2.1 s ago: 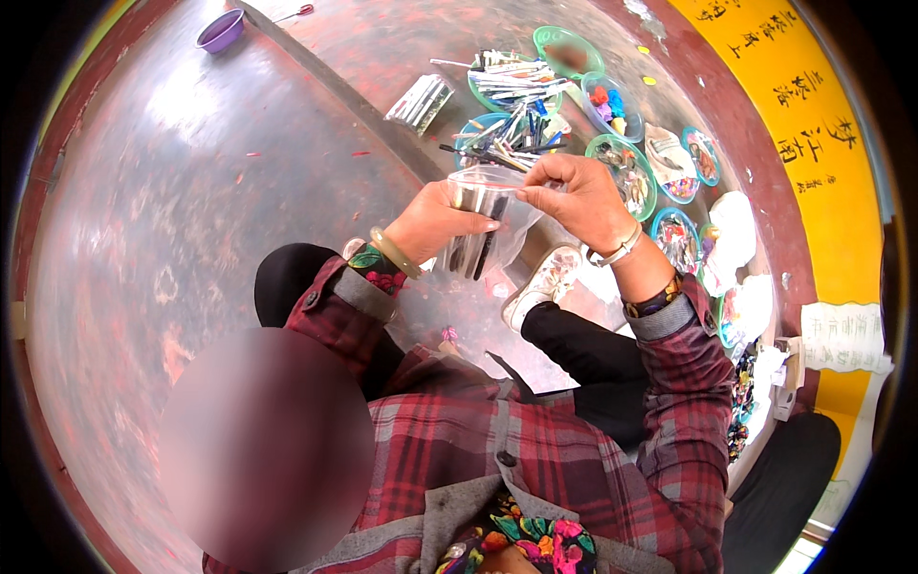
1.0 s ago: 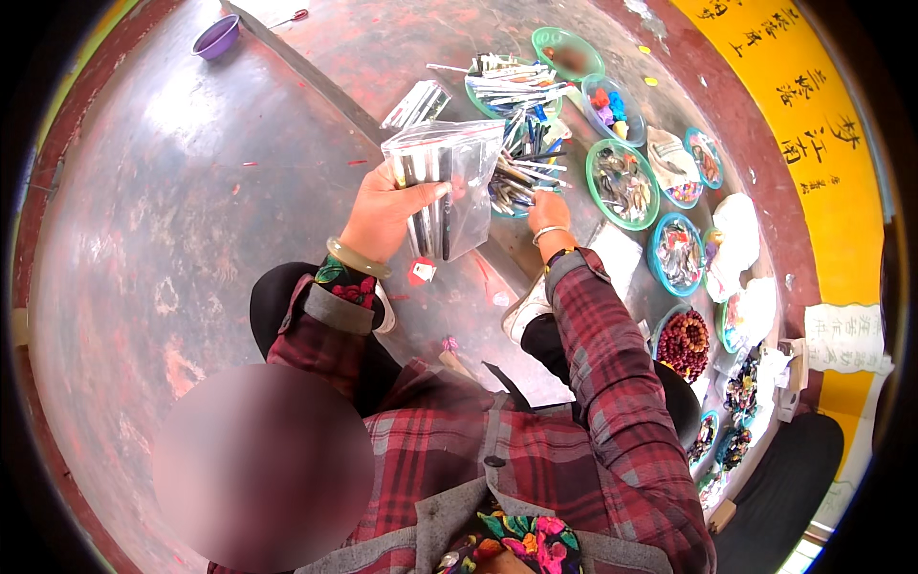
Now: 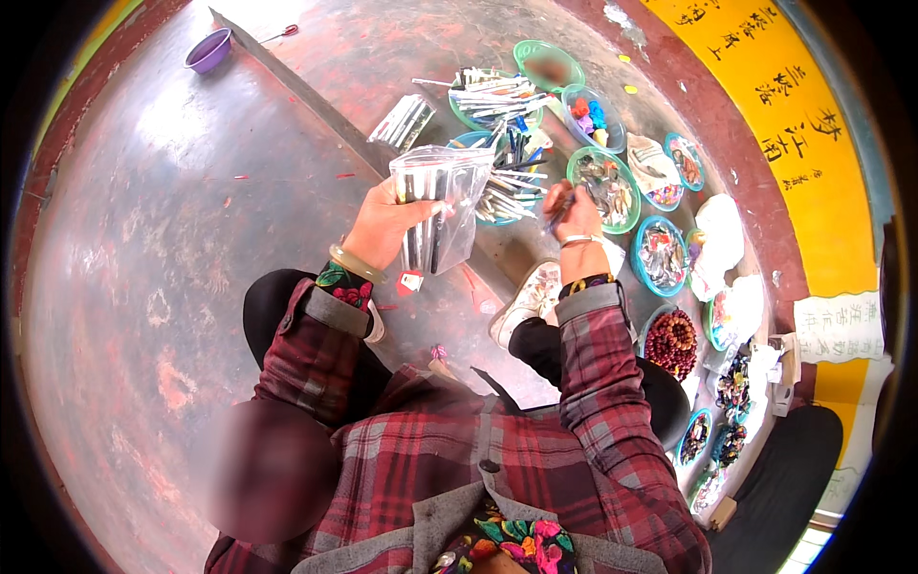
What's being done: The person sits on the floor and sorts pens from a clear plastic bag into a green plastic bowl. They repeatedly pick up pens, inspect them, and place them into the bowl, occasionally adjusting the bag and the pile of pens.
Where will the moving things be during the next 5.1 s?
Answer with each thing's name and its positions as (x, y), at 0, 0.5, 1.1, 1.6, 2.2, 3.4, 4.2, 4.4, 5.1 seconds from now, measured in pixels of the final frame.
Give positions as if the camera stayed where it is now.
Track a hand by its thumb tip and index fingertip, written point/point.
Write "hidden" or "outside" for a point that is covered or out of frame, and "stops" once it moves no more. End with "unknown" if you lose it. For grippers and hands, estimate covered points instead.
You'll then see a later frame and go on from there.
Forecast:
clear zip bag of pens: (440, 207) (442, 212) (463, 239) (469, 248) (474, 250) (471, 230) (463, 226) (457, 224) (423, 186)
dark blue pen: (559, 210) (540, 136) (539, 199) (520, 226) (475, 269) (496, 247) (480, 247) (475, 240) (437, 207)
left hand: (436, 203)/(444, 180) (437, 207)/(446, 182) (457, 244)/(472, 217) (465, 249)/(479, 222) (470, 251)/(482, 228) (447, 242)/(473, 206) (465, 233)/(470, 185) (464, 228)/(468, 176) (424, 191)/(425, 162)
right hand: (581, 181)/(566, 181) (550, 147)/(536, 143) (586, 189)/(577, 178) (561, 199)/(550, 182) (508, 222)/(502, 209) (510, 173)/(509, 174) (504, 181)/(499, 185) (499, 179)/(493, 181) (488, 235)/(479, 230)

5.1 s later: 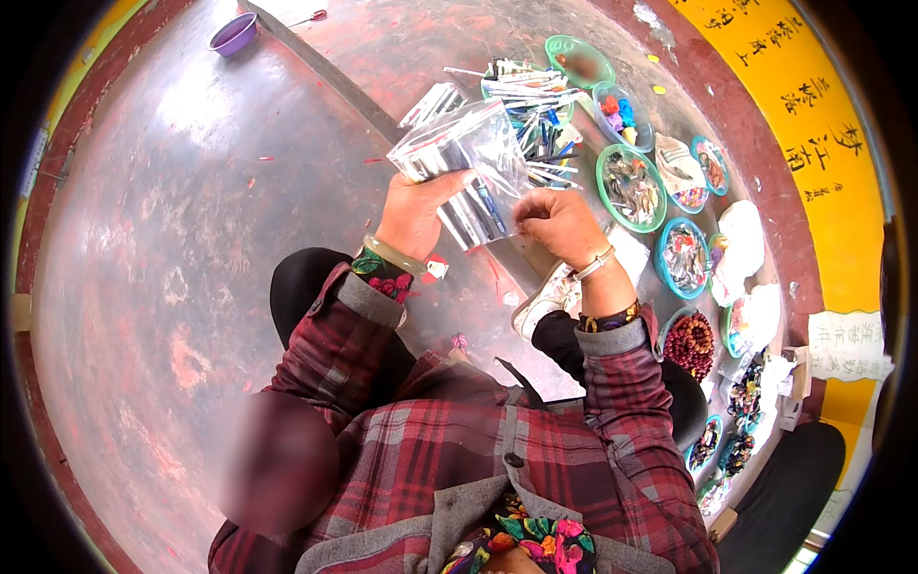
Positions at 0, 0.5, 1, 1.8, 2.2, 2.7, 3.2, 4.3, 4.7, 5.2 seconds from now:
clear zip bag of pens: (462, 172) (449, 164) (456, 163) (464, 176) (468, 181) (492, 203) (504, 242) (521, 260) (527, 260) (518, 264)
dark blue pen: (476, 194) (457, 192) (458, 194) hidden hidden hidden hidden hidden hidden hidden
white pen with yellow markings: hidden hidden hidden (569, 208) (600, 221) (593, 129) (601, 222) (538, 267) (541, 262) (522, 288)
right hand: (524, 225)/(514, 219) (503, 225)/(498, 229) (567, 221)/(571, 218) (592, 209)/(588, 208) (622, 204)/(613, 201) (617, 154)/(601, 139) (655, 212)/(657, 203) (575, 235)/(573, 228) (591, 218)/(587, 214) (558, 243)/(552, 234)

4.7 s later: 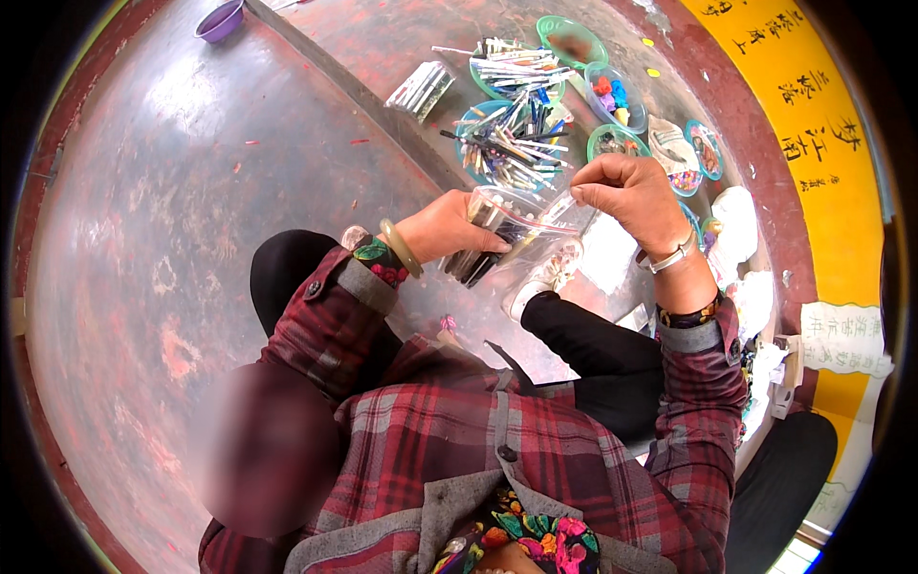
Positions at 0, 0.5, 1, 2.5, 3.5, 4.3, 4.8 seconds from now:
clear zip bag of pens: (514, 238) (504, 242) (503, 228) (442, 147) (464, 175) (475, 188) (499, 234)
white pen with yellow markings: (528, 241) (508, 268) (509, 253) (459, 169) (469, 197) (477, 208) hidden
slim white pen: hidden hidden hidden hidden (585, 139) (617, 94) (584, 196)
left hand: (500, 248)/(515, 222) (506, 243)/(522, 219) (504, 237)/(518, 207) (445, 164)/(445, 124) (463, 186)/(468, 155) (476, 202)/(481, 168) (493, 251)/(508, 219)
right hand: (580, 195)/(576, 191) (545, 221)/(540, 212) (546, 220)/(548, 212) (546, 187)/(554, 184) (635, 150)/(626, 138) (627, 108)/(604, 76) (645, 201)/(624, 187)

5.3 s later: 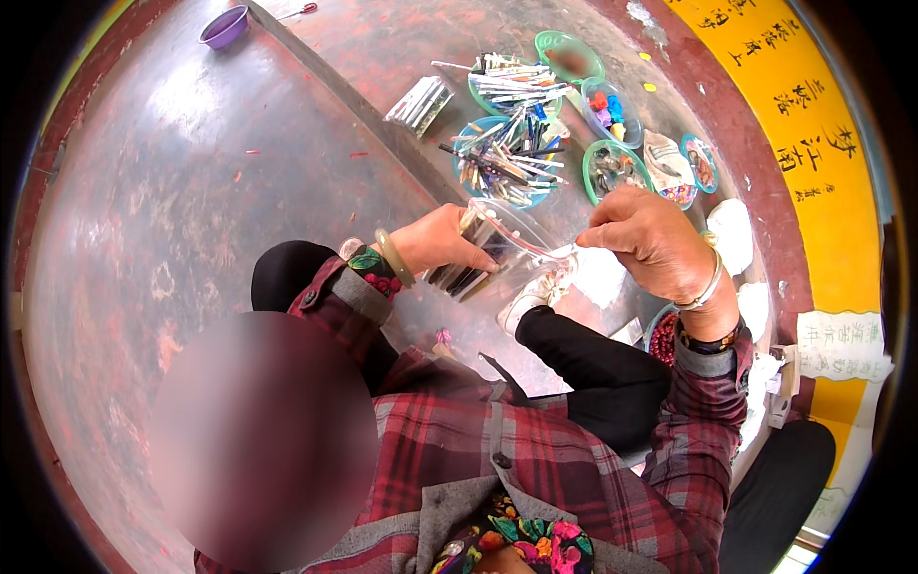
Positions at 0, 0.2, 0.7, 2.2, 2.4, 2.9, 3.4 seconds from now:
clear zip bag of pens: (495, 255) (497, 255) (501, 253) (500, 226) (495, 225) (429, 177) (410, 157)
dark blue pen: hidden hidden hidden (499, 242) (494, 242) (431, 202) (415, 184)
white pen with yellow markings: hidden hidden hidden (515, 240) (510, 239) (449, 198) (433, 177)
slim white pen: (556, 254) (537, 264) (526, 261) (526, 236) (522, 234) (460, 194) (443, 174)
left hand: (489, 268)/(501, 241) (493, 268)/(504, 242) (499, 265)/(512, 241) (493, 232)/(510, 196) (482, 228)/(502, 191) (412, 188)/(424, 139) (396, 168)/(399, 129)
right hand: (617, 247)/(593, 242) (595, 255)/(573, 249) (553, 248)/(542, 219) (545, 210)/(545, 208) (539, 198)/(538, 200) (571, 147)/(561, 149) (528, 202)/(534, 200)

